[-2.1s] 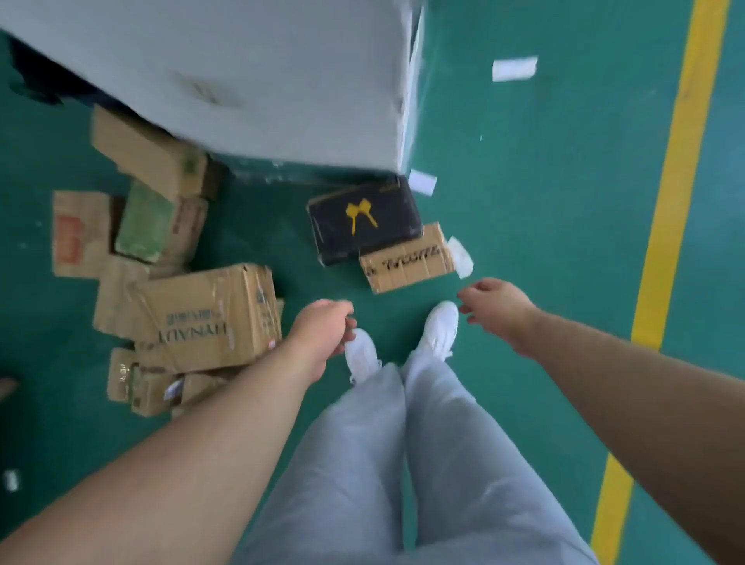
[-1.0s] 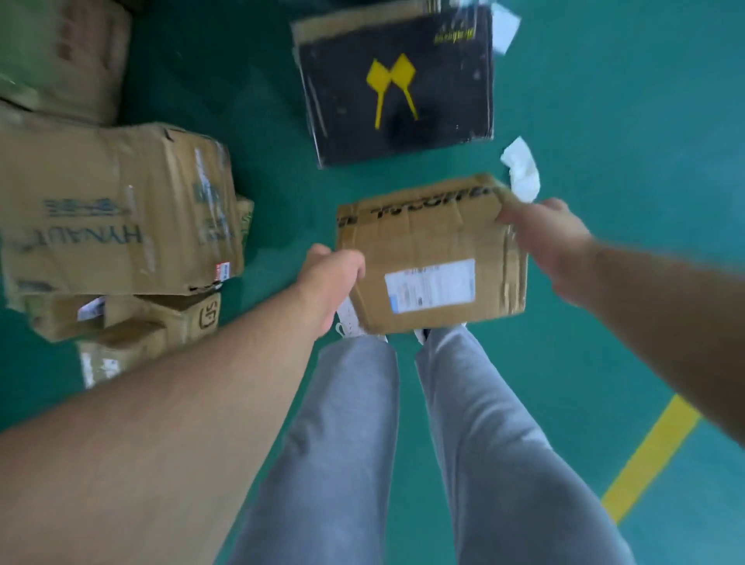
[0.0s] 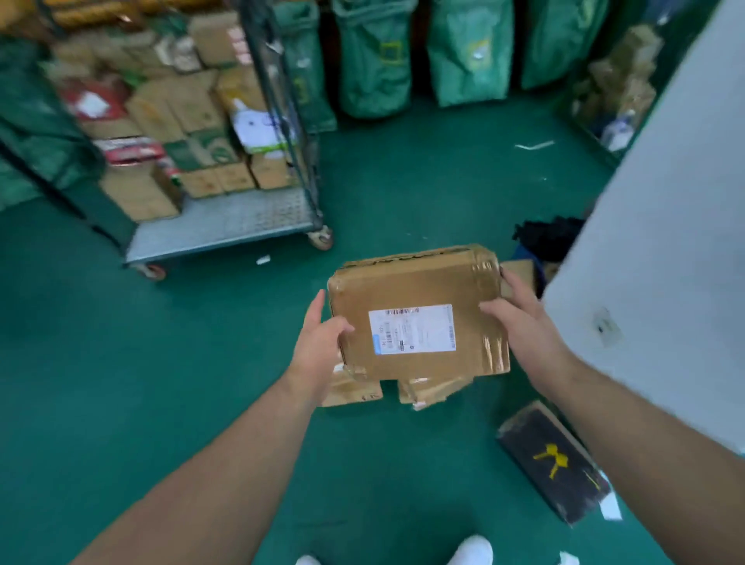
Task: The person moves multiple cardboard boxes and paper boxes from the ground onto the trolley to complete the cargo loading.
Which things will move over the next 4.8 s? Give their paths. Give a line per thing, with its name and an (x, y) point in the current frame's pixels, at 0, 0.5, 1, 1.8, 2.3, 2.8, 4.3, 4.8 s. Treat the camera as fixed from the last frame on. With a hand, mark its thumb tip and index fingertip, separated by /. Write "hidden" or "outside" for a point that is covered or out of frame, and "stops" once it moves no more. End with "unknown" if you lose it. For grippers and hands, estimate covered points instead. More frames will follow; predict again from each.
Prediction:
brown coffee cardboard box with white label: (419, 315) (111, 300) (47, 271) outside (28, 146) (63, 108) (141, 76) (144, 78)
left hand: (349, 330)/(334, 293) outside/(10, 319) outside outside outside (2, 89)/(11, 99) (102, 55)/(105, 57) (99, 51)/(105, 68)
right hand: (483, 303)/(491, 264) (136, 270)/(153, 244) (73, 227)/(57, 223) outside (16, 107)/(43, 119) (59, 70)/(74, 80) (144, 52)/(154, 57) (145, 53)/(160, 59)

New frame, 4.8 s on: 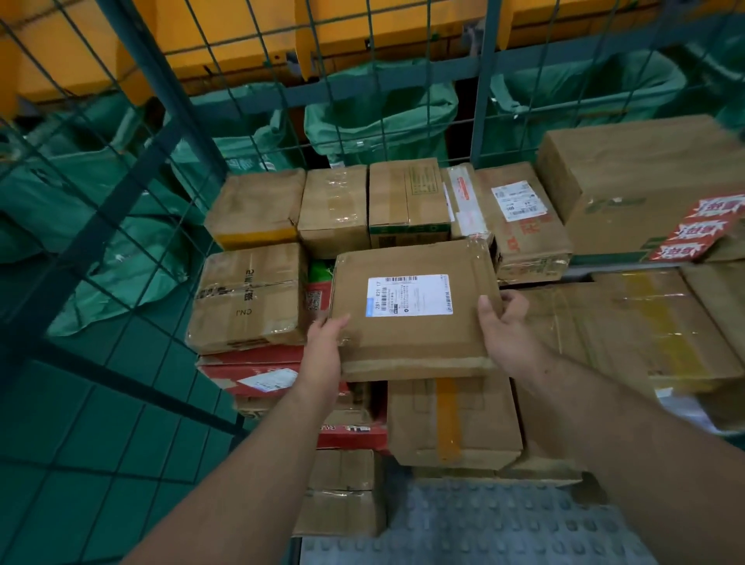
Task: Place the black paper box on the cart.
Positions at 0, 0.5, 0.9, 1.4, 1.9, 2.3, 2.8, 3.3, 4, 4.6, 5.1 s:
brown coffee cardboard box with white label: (413, 309) (425, 326) stops
left hand: (354, 310)/(336, 314) (438, 489)/(449, 501) outside unknown
right hand: (483, 294)/(501, 293) (573, 473)/(553, 469) outside unknown

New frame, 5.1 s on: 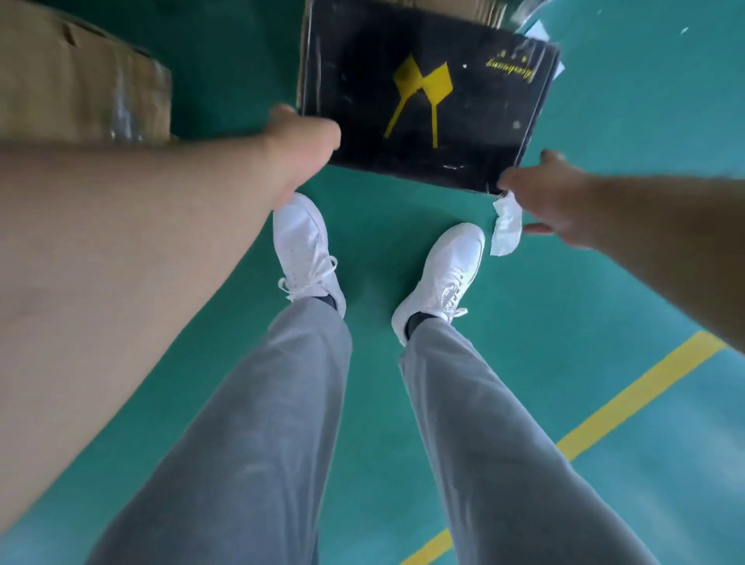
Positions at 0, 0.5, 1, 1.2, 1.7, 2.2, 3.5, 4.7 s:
black paper box with yellow logo: (425, 96) (398, 138) hidden hidden hidden hidden hidden hidden
left hand: (335, 137)/(318, 135) (302, 162)/(286, 161) unknown
right hand: (505, 183)/(515, 185) (481, 187)/(478, 211) unknown

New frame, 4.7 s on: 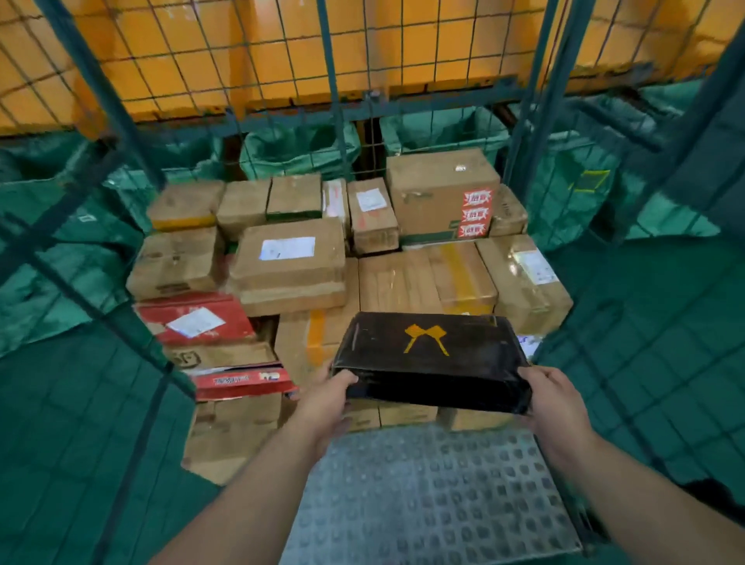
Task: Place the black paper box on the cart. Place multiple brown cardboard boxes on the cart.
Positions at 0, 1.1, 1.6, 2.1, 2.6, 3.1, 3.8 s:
black paper box with yellow logo: (431, 355) (399, 261) (398, 265) (398, 265) hidden hidden hidden
left hand: (352, 377)/(352, 365) (373, 269)/(376, 268) (401, 309)/(408, 312) (520, 400)/(527, 412) outside unknown
right hand: (521, 369)/(520, 376) (450, 277)/(451, 268) (468, 305)/(469, 313) (581, 436)/(568, 436) outside unknown

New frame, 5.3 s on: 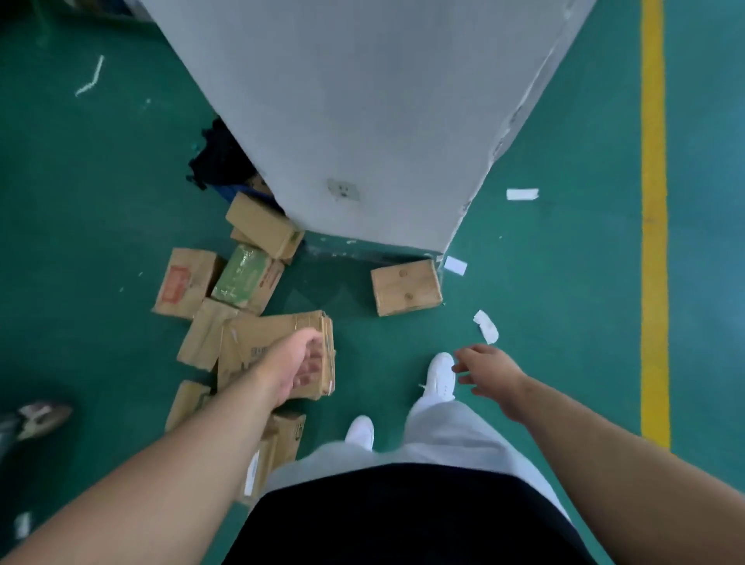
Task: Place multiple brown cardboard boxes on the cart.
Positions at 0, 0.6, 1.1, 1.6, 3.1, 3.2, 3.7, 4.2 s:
brown Yili ice cream cardboard box: (406, 288) (406, 288) (406, 288) (407, 301) outside outside outside outside
left hand: (317, 338)/(324, 348) (362, 322)/(363, 327) unknown
right hand: (460, 355)/(455, 361) (471, 318)/(470, 325) unknown

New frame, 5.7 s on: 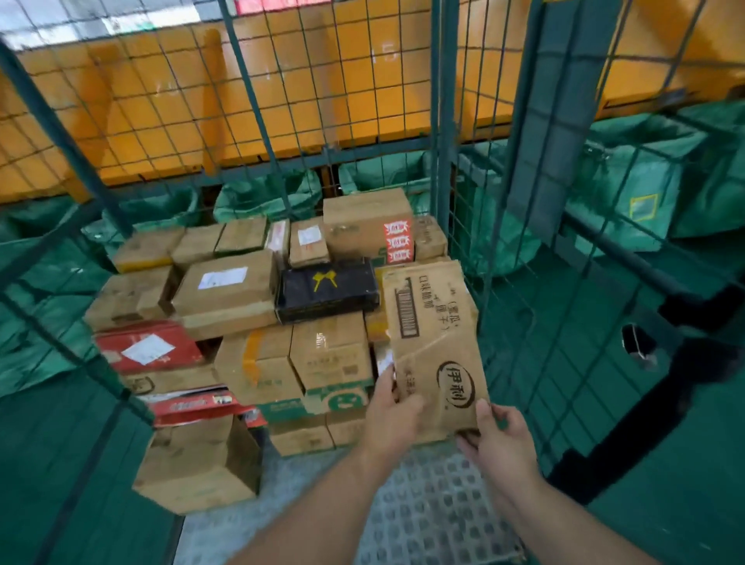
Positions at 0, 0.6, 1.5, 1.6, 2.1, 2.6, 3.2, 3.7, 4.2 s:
brown Yili ice cream cardboard box: (434, 347) (429, 230) (434, 200) (433, 199) (441, 203) (424, 198) (435, 194) (439, 210) (438, 211)
left hand: (427, 399)/(418, 362) (416, 260)/(418, 248) (436, 227)/(420, 221) (440, 226)/(424, 218) (440, 217)/(429, 214) (420, 211)/(411, 209) (444, 210)/(425, 202) (449, 236)/(433, 226) (416, 226)/(406, 211)
right hand: (481, 404)/(478, 409) (452, 261)/(451, 269) (462, 218)/(456, 230) (465, 212)/(460, 223) (474, 216)/(467, 233) (454, 209)/(448, 224) (459, 204)/(461, 210) (464, 227)/(469, 226) (452, 218)/(473, 211)

